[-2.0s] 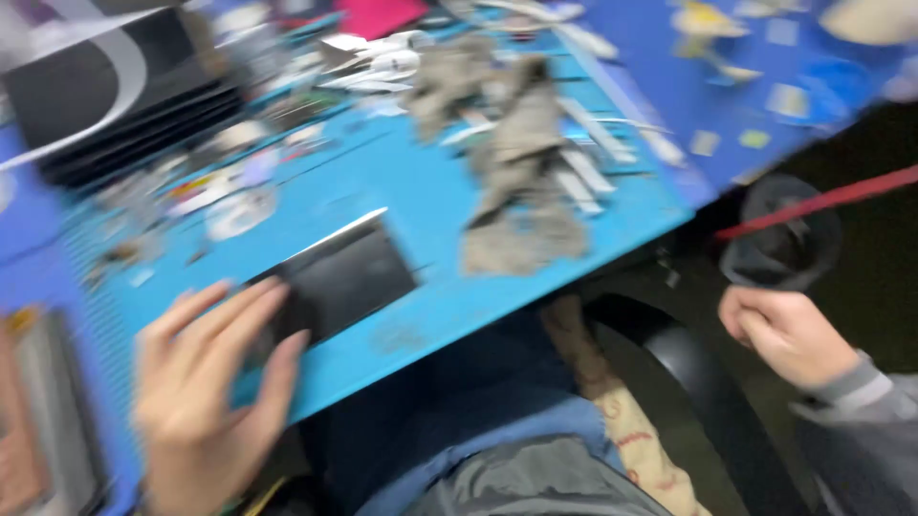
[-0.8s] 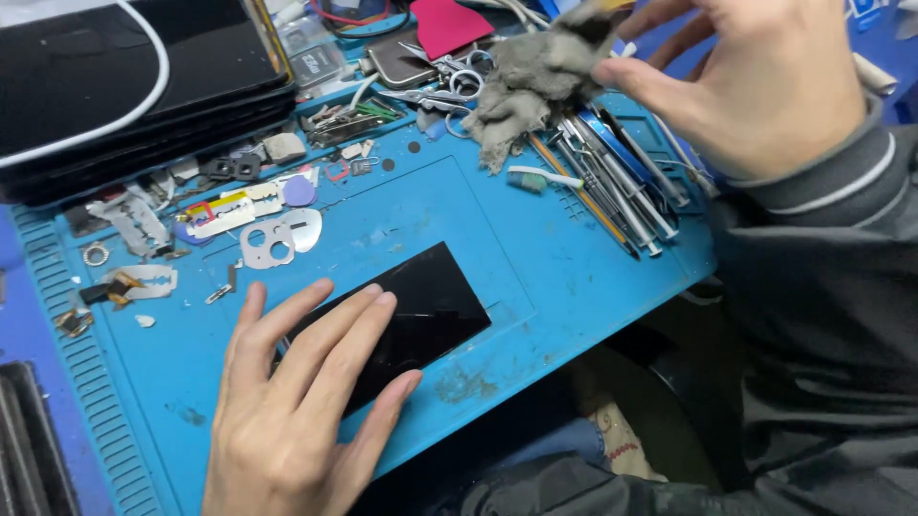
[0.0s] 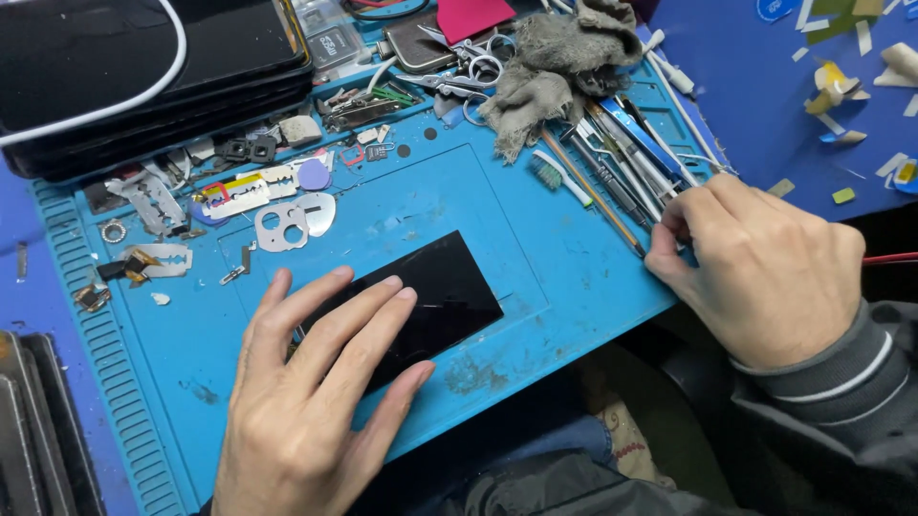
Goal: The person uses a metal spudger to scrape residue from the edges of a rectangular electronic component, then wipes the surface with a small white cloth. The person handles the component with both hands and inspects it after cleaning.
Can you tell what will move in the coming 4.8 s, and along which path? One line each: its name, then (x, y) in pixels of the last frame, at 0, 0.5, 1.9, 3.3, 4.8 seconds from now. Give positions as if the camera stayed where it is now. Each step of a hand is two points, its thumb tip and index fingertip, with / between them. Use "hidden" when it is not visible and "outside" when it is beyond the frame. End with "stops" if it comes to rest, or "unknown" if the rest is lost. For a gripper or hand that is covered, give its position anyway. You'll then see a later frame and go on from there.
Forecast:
black phone display panel: (402, 311) (400, 313) (400, 314) (399, 318) (393, 366)
left hand: (425, 362)/(409, 298) (422, 364)/(406, 300) (422, 367)/(406, 305) (422, 370)/(410, 309) (417, 393)/(405, 347)
right hand: (673, 213)/(693, 233) (678, 188)/(687, 177) (664, 188)/(654, 178) (642, 172)/(642, 168) (642, 156)/(661, 159)

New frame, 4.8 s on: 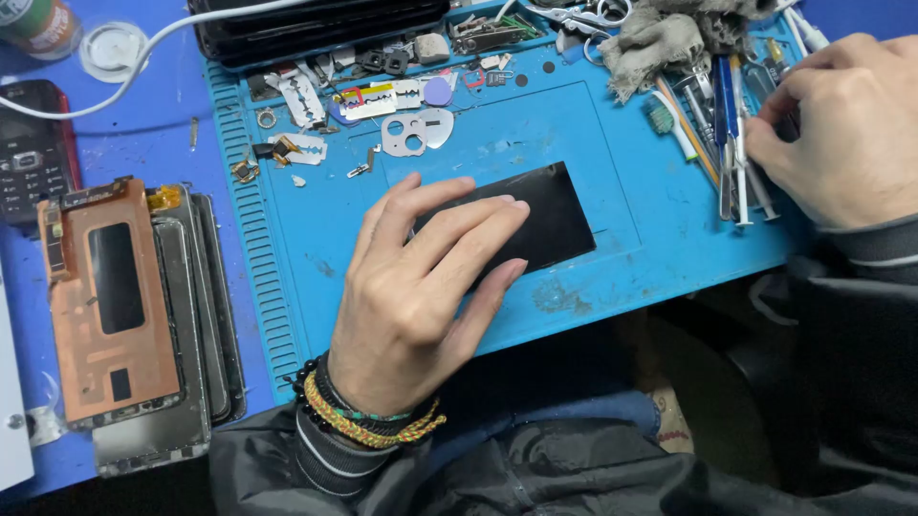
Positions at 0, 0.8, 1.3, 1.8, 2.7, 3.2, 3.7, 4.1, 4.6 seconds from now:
black phone display panel: (502, 226) (516, 231) (574, 291) (528, 316) (465, 292) (483, 293) (514, 260) (536, 254) (504, 263)
metal spudger: hidden hidden (812, 300) (669, 308) (620, 314) (623, 311) (671, 247) (656, 194) (586, 329)
left hand: (518, 256)/(518, 210) (535, 288)/(508, 173) (490, 274)/(552, 235) (591, 304)/(579, 190) (518, 303)/(414, 151) (512, 304)/(422, 129) (476, 281)/(476, 261) (495, 304)/(500, 267) (486, 316)/(460, 279)

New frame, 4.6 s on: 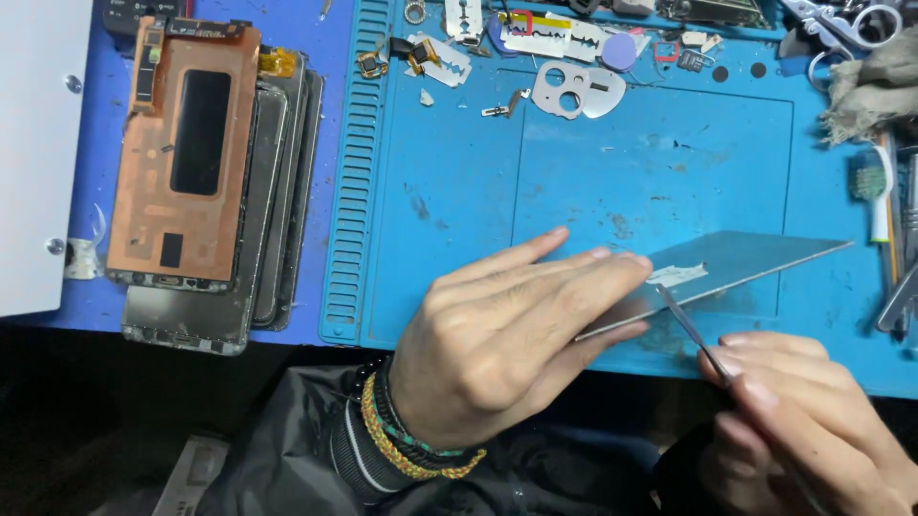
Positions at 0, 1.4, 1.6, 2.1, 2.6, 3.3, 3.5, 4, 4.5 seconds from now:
black phone display panel: (703, 272) (708, 258) (710, 260) (704, 255) (696, 255) (701, 262) (697, 258) (701, 255) (705, 258)
metal spudger: (724, 373) (676, 378) (668, 378) (677, 352) (705, 330) (701, 385) (664, 348) (685, 335) (721, 316)
left hand: (637, 319)/(640, 270) (622, 308)/(633, 279) (616, 308)/(634, 282) (613, 306)/(632, 278) (611, 311)/(632, 279) (609, 312)/(626, 282) (610, 308)/(624, 284) (616, 306)/(626, 277) (624, 309)/(629, 279)
right hand: (746, 441)/(762, 379) (699, 400)/(723, 376) (695, 405)/(718, 377) (700, 367)/(713, 365) (670, 395)/(685, 368) (647, 394)/(661, 380) (651, 398)/(668, 382) (669, 399)/(689, 373) (720, 374)/(729, 351)

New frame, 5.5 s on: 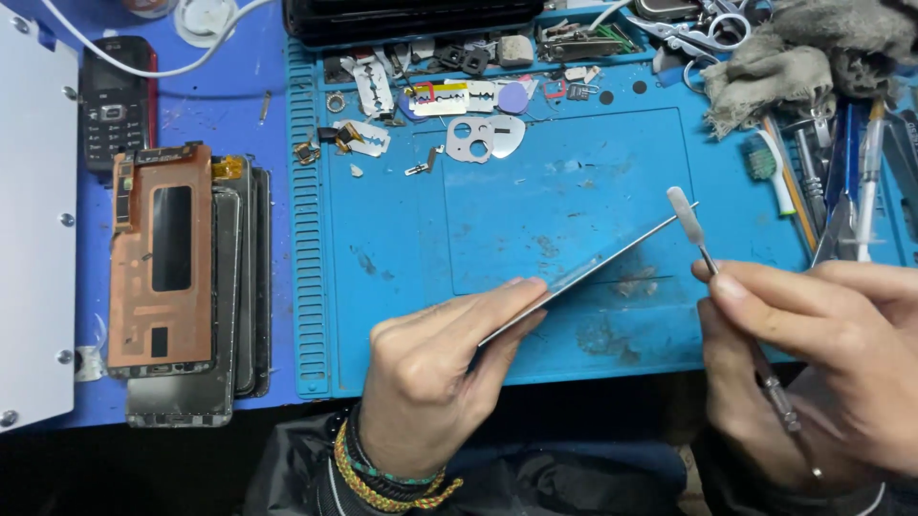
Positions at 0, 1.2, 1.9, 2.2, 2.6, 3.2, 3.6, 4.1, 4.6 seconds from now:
black phone display panel: (588, 271) (626, 254) (738, 374) (744, 348) (690, 340) (704, 330) (705, 320) (689, 312) (690, 308)
metal spudger: (746, 337) (754, 299) outside (902, 355) (817, 422) (772, 433) (744, 372) (854, 399) (694, 363)
left hand: (533, 318)/(538, 290) (540, 304)/(568, 280) (704, 396)/(743, 357) (715, 371)/(750, 342) (683, 325)/(773, 302) (703, 343)/(747, 294) (700, 339)/(741, 289) (689, 327)/(723, 271) (694, 324)/(726, 274)
right hand: (670, 336)/(669, 318) (696, 258)/(733, 195) (783, 358)/(825, 335) (812, 340)/(842, 293) (814, 512)/(829, 384) (728, 425)/(734, 400) (762, 406)/(755, 376) (764, 384)/(768, 341) (758, 367)/(764, 336)

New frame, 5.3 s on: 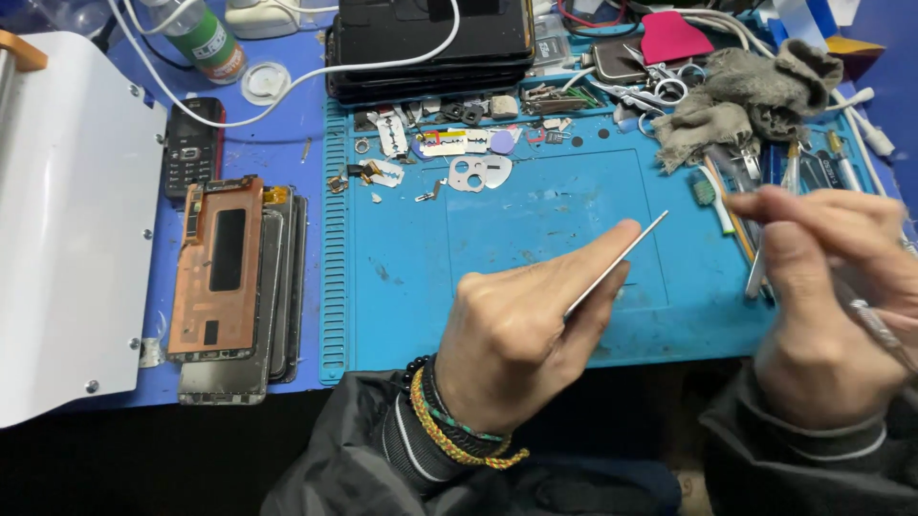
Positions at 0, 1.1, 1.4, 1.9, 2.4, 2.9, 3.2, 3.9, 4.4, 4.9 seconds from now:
black phone display panel: (614, 265) (619, 267) (628, 275) (541, 273) (536, 284) (542, 257) (534, 251) stops
metal spudger: (832, 280) (666, 307) (751, 307) (752, 317) (701, 300) (730, 329) (637, 344) (629, 362) (599, 335) (611, 326)
left hand: (620, 278)/(631, 236) (623, 285)/(634, 237) (626, 286)/(637, 238) (524, 278)/(526, 235) (462, 298)/(453, 294) (488, 306)/(492, 279) (488, 306)/(489, 279) stops
right hand: (742, 266)/(736, 247) (668, 328)/(660, 304) (686, 278)/(679, 268) (691, 264)/(686, 239) (617, 262)/(616, 253) (670, 266)/(665, 214) (629, 325)/(637, 292) (628, 327)/(619, 299) (576, 308)/(584, 313) (566, 318)/(574, 318)

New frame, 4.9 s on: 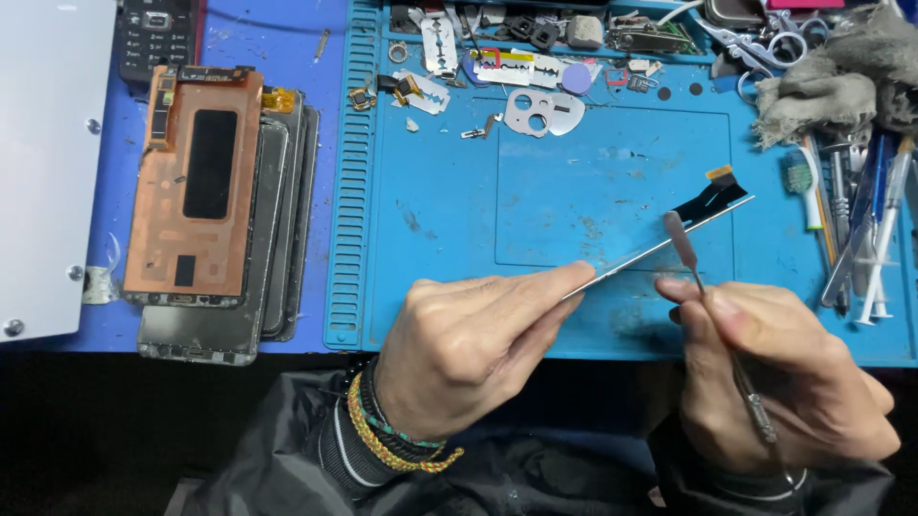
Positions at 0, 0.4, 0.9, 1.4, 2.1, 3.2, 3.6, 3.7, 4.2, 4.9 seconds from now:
black phone display panel: (657, 245) (652, 236) (654, 241) (638, 243) (646, 243) (646, 247) (652, 251) (652, 246) (656, 251) (656, 258)
metal spudger: (732, 351) (702, 367) (699, 367) (620, 387) (618, 366) (597, 395) (664, 394) (720, 359) (726, 353) (753, 285)
left hand: (567, 301)/(584, 273) (568, 299)/(584, 270) (569, 299)/(579, 269) (572, 300)/(573, 271) (571, 305)/(576, 275) (576, 308)/(578, 280) (579, 309)/(575, 282) (579, 307)/(576, 281) (575, 311)/(575, 284) (582, 305)/(603, 278)
right hand: (662, 323)/(683, 331) (662, 323)/(681, 332) (642, 326)/(661, 333) (636, 351)/(656, 349) (642, 336)/(652, 348) (617, 355)/(636, 358) (644, 343)/(668, 350) (663, 332)/(688, 339) (632, 373)/(641, 372) (692, 258)/(720, 207)

